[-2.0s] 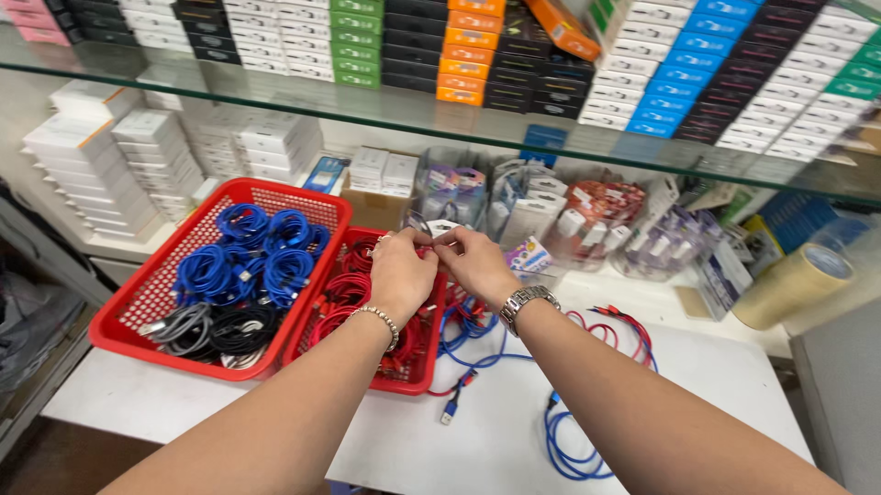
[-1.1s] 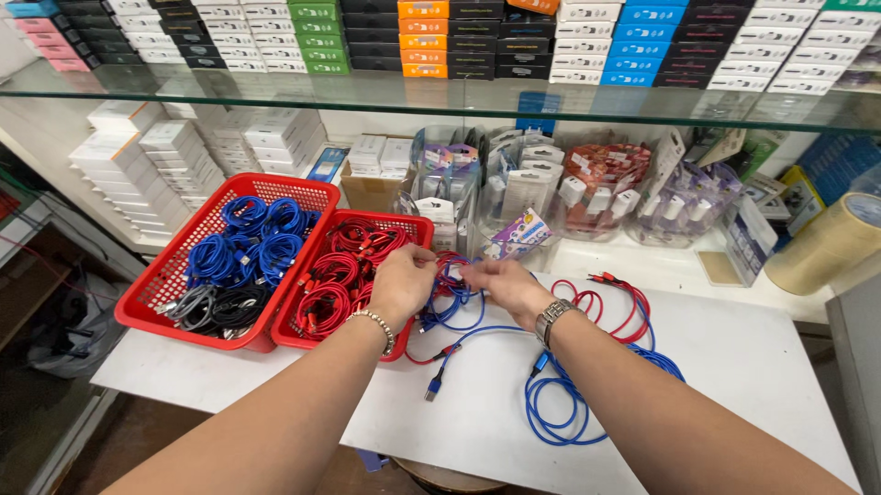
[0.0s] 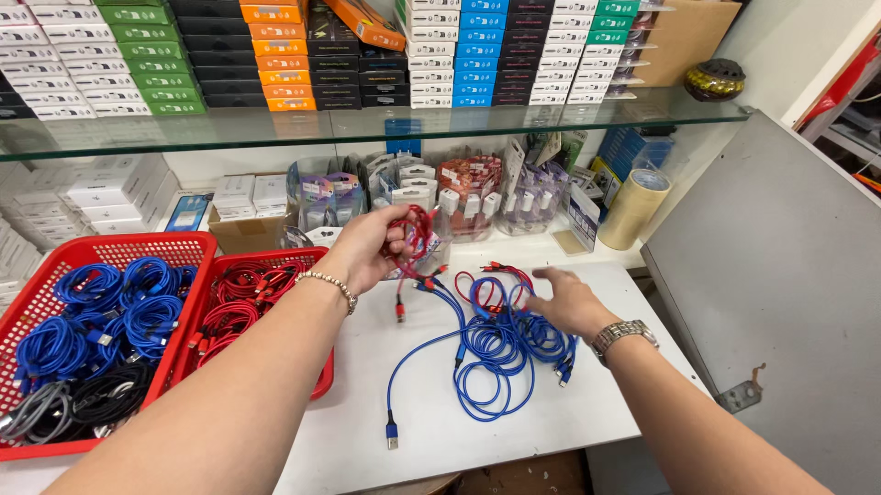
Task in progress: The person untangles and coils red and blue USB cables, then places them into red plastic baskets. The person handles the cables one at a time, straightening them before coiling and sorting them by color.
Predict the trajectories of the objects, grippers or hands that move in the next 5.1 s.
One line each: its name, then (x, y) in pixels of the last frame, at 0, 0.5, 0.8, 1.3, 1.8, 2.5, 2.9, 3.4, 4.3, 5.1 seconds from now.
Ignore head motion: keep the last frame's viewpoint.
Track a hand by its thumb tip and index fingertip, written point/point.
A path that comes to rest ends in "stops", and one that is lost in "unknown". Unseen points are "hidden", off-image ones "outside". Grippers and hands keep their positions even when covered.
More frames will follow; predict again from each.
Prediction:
red multi-head USB cable: (413, 241) (439, 280) (446, 270) (491, 224) (503, 218) (488, 264) (477, 255) (461, 234) (477, 222) (465, 218)
left hand: (404, 207)/(410, 218) (443, 235)/(451, 248) (430, 222)/(445, 225) (380, 238)/(383, 250) (429, 230)/(412, 211) (433, 233)/(436, 225) (465, 240)/(462, 225) (400, 168)/(407, 160) (468, 208)/(469, 213) (440, 175)/(446, 205)
right hand: (523, 301)/(531, 273) (456, 253)/(449, 248) (464, 255)/(468, 248) (548, 199)/(538, 202) (537, 183)/(527, 178) (545, 220)/(536, 231) (508, 212)/(510, 224) (538, 251)/(540, 261) (498, 203)/(490, 220) (467, 237)/(457, 243)

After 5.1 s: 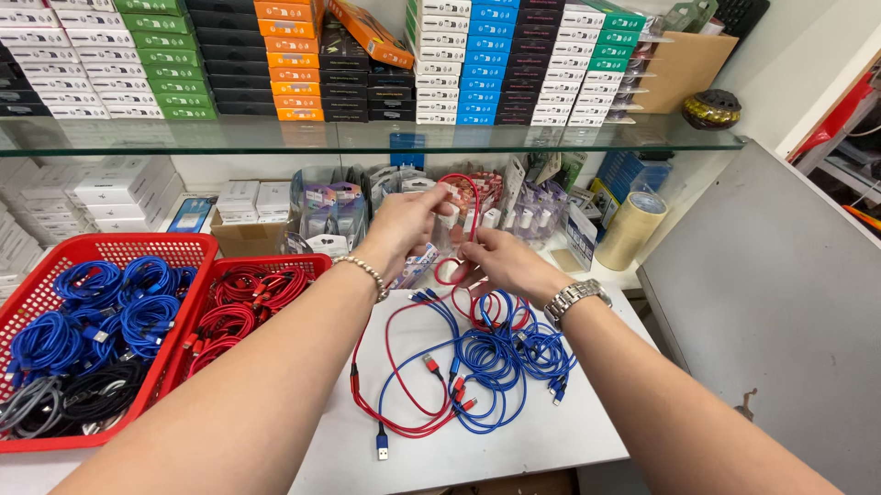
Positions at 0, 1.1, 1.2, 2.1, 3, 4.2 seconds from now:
red multi-head USB cable: (461, 227) (466, 218) (450, 194) (461, 253) (428, 269) (390, 289)
left hand: (440, 185)/(445, 214) (429, 203)/(433, 206) (400, 167)/(404, 171) (415, 254)/(420, 265) (433, 268)/(432, 289) (395, 201)/(412, 207)
right hand: (464, 246)/(455, 252) (509, 289)/(507, 291) (532, 286)/(522, 289) (559, 272)/(555, 266) (484, 257)/(475, 258) (405, 347)/(399, 364)

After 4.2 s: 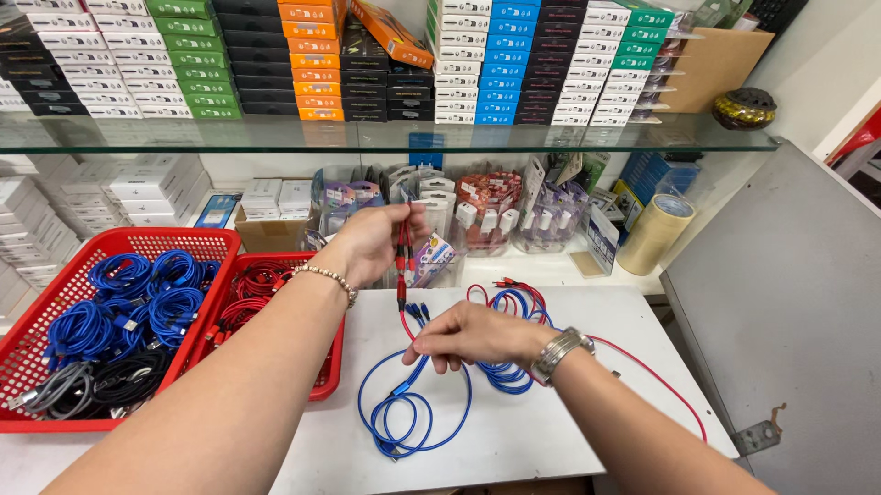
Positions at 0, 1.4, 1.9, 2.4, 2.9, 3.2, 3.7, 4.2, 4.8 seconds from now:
red multi-head USB cable: (405, 289) (422, 294) (467, 286) (457, 251) (415, 258) (397, 236) (450, 284) (436, 227) (430, 286)
left hand: (411, 203)/(428, 209) (421, 241)/(439, 249) (464, 251)/(474, 268) (429, 209)/(433, 216) (376, 234)/(381, 234) (356, 209)/(368, 205) (428, 284)/(425, 294) (408, 183)/(410, 195) (422, 204)/(422, 211)
right hand: (418, 347)/(412, 364) (453, 327)/(442, 351) (504, 271)/(496, 284) (492, 298)/(482, 310) (577, 285)/(564, 300) (491, 361)/(499, 375) (501, 267)/(500, 275) (518, 295)/(509, 298) (446, 326)/(431, 334)

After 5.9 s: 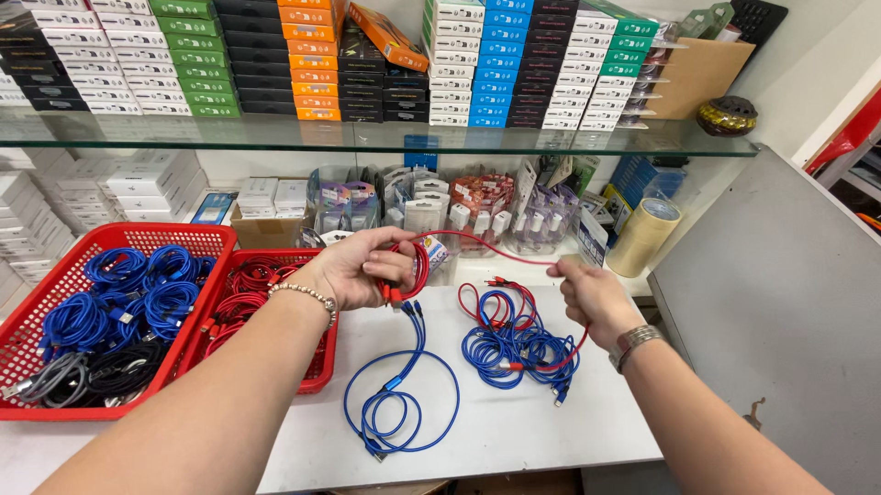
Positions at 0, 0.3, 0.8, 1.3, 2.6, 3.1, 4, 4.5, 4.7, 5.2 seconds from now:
red multi-head USB cable: (410, 265) (390, 224) (422, 302) (438, 253) (437, 263) (436, 257) (370, 256) (254, 296) (239, 301) (251, 299)
left hand: (408, 234)/(393, 245) (359, 192)/(368, 189) (431, 291)/(421, 316) (442, 197)/(454, 213) (420, 263)/(413, 256) (422, 260)/(417, 260) (357, 246)/(346, 242) (235, 303)/(216, 299) (225, 306)/(210, 305) (244, 297)/(221, 283)
right hand: (556, 264)/(547, 276) (465, 329)/(469, 345) (487, 270)/(481, 280) (446, 304)/(429, 318) (482, 273)/(487, 284) (449, 243)/(450, 241) (391, 258)/(384, 259) (279, 286)/(277, 278) (259, 288)/(262, 279) (282, 274)/(285, 273)

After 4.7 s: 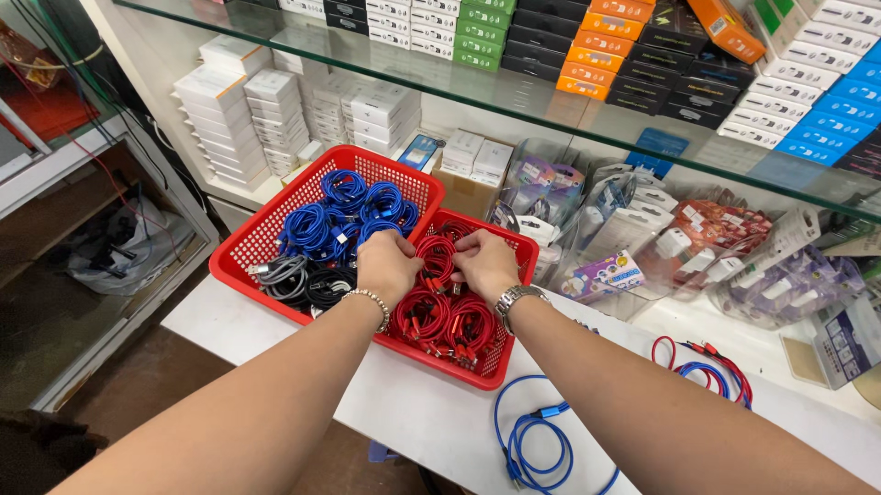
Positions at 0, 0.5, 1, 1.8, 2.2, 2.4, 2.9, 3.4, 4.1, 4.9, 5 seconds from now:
blue multi-head USB cable: (544, 429) (544, 429) (558, 424) (672, 336) (749, 261) (729, 268) (677, 363) (674, 329) (702, 329) (643, 267) (627, 276)
left hand: (422, 261)/(409, 255) (441, 260)/(426, 239) (580, 322)/(576, 327) (670, 293)/(666, 318) (680, 265)/(687, 274) (625, 218)/(630, 223) (737, 293)/(708, 313) (682, 299)/(657, 321) (713, 313)/(690, 339) (621, 192)/(636, 187) (614, 209)/(628, 209)
right hand: (455, 255)/(458, 246) (479, 249)/(480, 247) (565, 371)/(564, 371) (746, 277)/(719, 276) outside outside (748, 345)/(714, 341) (831, 385)/outside (737, 355)/(724, 339) (617, 323)/(594, 323) (611, 342)/(590, 332)

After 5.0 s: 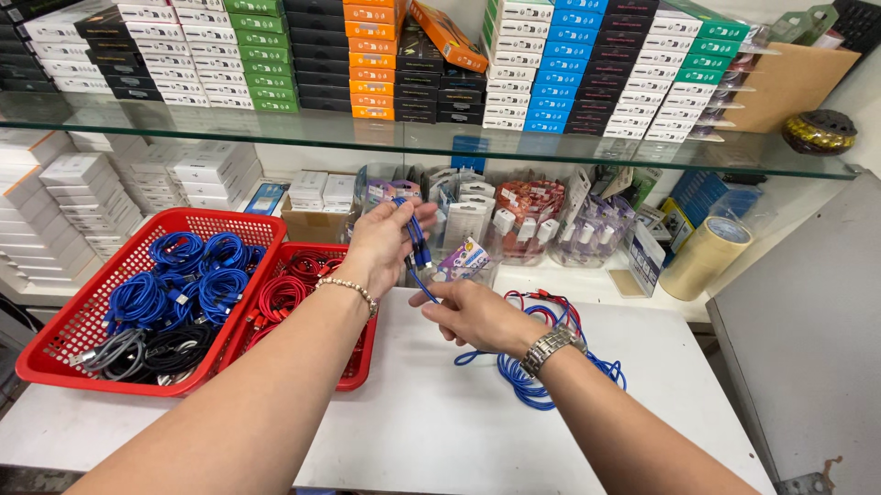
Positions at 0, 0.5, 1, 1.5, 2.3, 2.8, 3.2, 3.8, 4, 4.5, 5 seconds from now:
blue multi-head USB cable: (418, 252) (468, 272) (453, 232) (416, 301) (438, 307) (404, 281) (435, 272) (426, 277) (448, 293) (436, 273) (454, 283)
left hand: (407, 203)/(420, 201) (453, 284)/(448, 277) (393, 274)/(393, 287) (437, 258)/(441, 266) (427, 253)/(430, 269) (406, 241)/(406, 256) (434, 238)/(444, 263) (426, 272)/(418, 290) (456, 260)/(457, 288) (424, 224)/(442, 226) (466, 250)/(457, 286)
right hand: (421, 308)/(411, 307) (527, 220)/(518, 224) (561, 239)/(551, 257) (442, 285)/(443, 313) (454, 280)/(442, 285) (434, 293)/(427, 309) (483, 213)/(477, 220) (443, 298)/(441, 314) (503, 257)/(497, 268) (442, 315)/(435, 325) (518, 235)/(510, 249)

